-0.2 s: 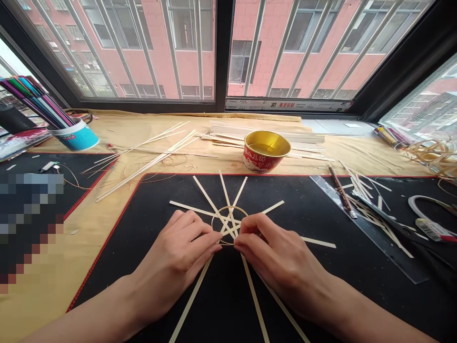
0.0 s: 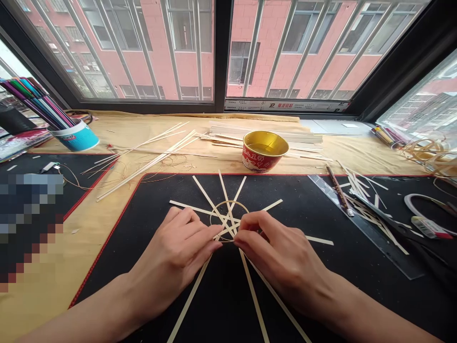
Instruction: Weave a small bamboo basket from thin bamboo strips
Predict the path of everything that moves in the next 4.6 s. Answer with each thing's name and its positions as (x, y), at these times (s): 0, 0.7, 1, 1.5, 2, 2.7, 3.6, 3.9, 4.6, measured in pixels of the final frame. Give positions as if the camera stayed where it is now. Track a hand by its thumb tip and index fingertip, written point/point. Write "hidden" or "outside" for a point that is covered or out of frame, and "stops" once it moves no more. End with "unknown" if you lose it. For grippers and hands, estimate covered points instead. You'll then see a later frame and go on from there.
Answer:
left hand: (216, 241)/(227, 235) (218, 245)/(226, 248) (215, 242)/(224, 245) (215, 236)/(222, 241) (215, 235)/(221, 240) (214, 232)/(223, 234) (220, 240)/(228, 240) (219, 239)/(226, 246) (216, 234)/(225, 235)

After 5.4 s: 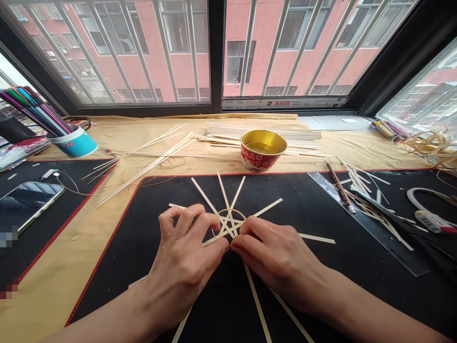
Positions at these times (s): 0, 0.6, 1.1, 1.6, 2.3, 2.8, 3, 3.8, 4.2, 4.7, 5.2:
left hand: (221, 238)/(230, 247) (224, 240)/(232, 247) (218, 237)/(228, 247) (220, 241)/(231, 247) (197, 224)/(212, 216) (202, 227)/(218, 221) (202, 227)/(218, 221) (211, 232)/(218, 239) (212, 231)/(219, 240) (213, 233)/(220, 240) (217, 241)/(227, 238)

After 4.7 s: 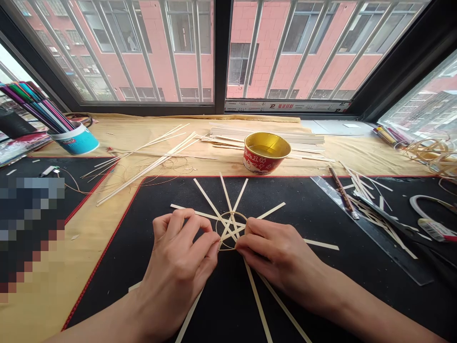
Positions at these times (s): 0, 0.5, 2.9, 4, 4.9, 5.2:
thin flexible bamboo strip: (232, 212) (234, 210) hidden outside outside outside
clear plastic ruler: (367, 228) (367, 228) outside outside hidden outside
left hand: (216, 236)/(223, 243) (221, 244)/(230, 241) unknown
right hand: (241, 244)/(240, 255) (242, 243)/(240, 253) outside outside unknown

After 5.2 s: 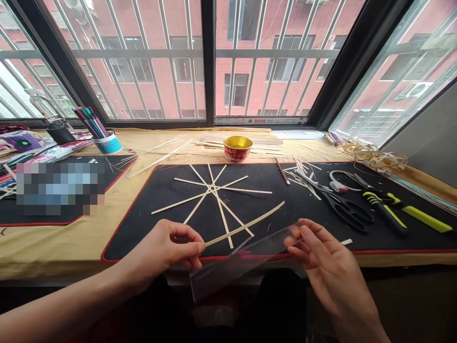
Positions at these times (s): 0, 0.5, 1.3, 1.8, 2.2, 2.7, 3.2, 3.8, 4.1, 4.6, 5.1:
thin flexible bamboo strip: (246, 227) (249, 219) (253, 225) (256, 227) (259, 225) (264, 221) (265, 220) (243, 228) (237, 231) (231, 189) (202, 150)
clear plastic ruler: (246, 261) (265, 234) (262, 234) (262, 235) (262, 235) (263, 240) (263, 241) (243, 256) (237, 245) (267, 216) (343, 170)
left hand: (210, 252)/(203, 255) (212, 247)/(204, 249) (214, 252)/(208, 256) (213, 249)/(208, 258) (215, 250)/(209, 255) (217, 243)/(211, 250) (219, 240)/(212, 248) (197, 248)/(188, 260) (189, 252)/(183, 263) (187, 218)/(183, 222) (198, 152)/(200, 155)
right hand: (298, 229)/(299, 222) (303, 214)/(305, 211) (296, 213)/(300, 212) (298, 214)/(299, 212) (299, 215)/(302, 212) (304, 215)/(307, 211) (305, 216)/(307, 214) (292, 218)/(298, 202) (289, 223)/(295, 205) (322, 203)/(331, 193) (351, 144)/(364, 139)

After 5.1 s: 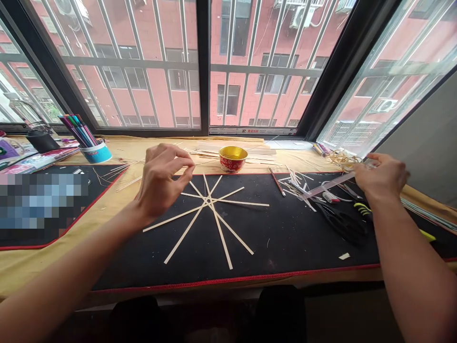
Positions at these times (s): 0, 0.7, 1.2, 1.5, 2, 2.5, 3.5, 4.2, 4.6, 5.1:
thin flexible bamboo strip: (200, 165) (222, 155) (230, 172) (209, 152) (211, 147) (216, 155) (216, 169) (217, 171) (203, 163) (204, 164)
clear plastic ruler: (336, 182) (315, 186) stops
left hand: (196, 167)/(198, 170) (193, 176)/(194, 179) (208, 191)/(205, 192) (198, 180)/(197, 180) (196, 175)/(196, 177) (204, 181)/(201, 181) (207, 185)/(204, 185) (207, 188)/(207, 188) (201, 185)/(202, 188) (202, 186)/(203, 188)
right hand: (341, 156)/(353, 153) (233, 156)/(229, 147) (252, 153)/(246, 150) (237, 163)/(240, 146) (230, 171)/(224, 169) (216, 176)/(212, 178) (209, 187)/(206, 188) (206, 190)/(205, 191) (212, 185)/(204, 182) (210, 186)/(206, 189)

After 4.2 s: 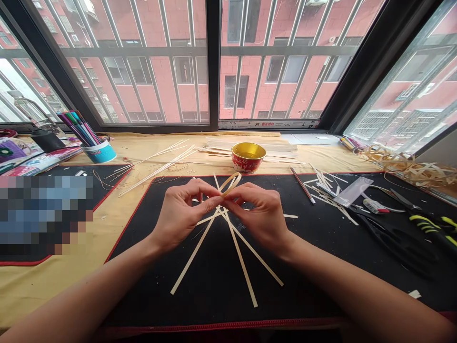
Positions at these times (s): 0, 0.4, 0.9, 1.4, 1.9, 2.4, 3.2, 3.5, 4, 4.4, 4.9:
thin flexible bamboo strip: (235, 176) (218, 166) (220, 167) (218, 168) (219, 165) (218, 176) (222, 194) (220, 193) (219, 194) (219, 194) (220, 187)
left hand: (223, 198)/(223, 198) (215, 194)/(217, 198) (218, 196)/(218, 199) (216, 197)/(221, 200) (218, 198)/(219, 197) (211, 195)/(218, 198) (208, 213)/(219, 216) (208, 213)/(217, 216) (206, 215)/(213, 216) (208, 215)/(214, 211) (210, 212)/(219, 209)
right hand: (221, 199)/(220, 201) (231, 195)/(220, 191) (228, 196)/(222, 200) (227, 198)/(221, 200) (229, 199)/(220, 202) (229, 198)/(224, 196) (228, 217)/(223, 219) (228, 217)/(223, 219) (228, 217)/(223, 220) (227, 218)/(223, 221) (227, 213)/(222, 216)

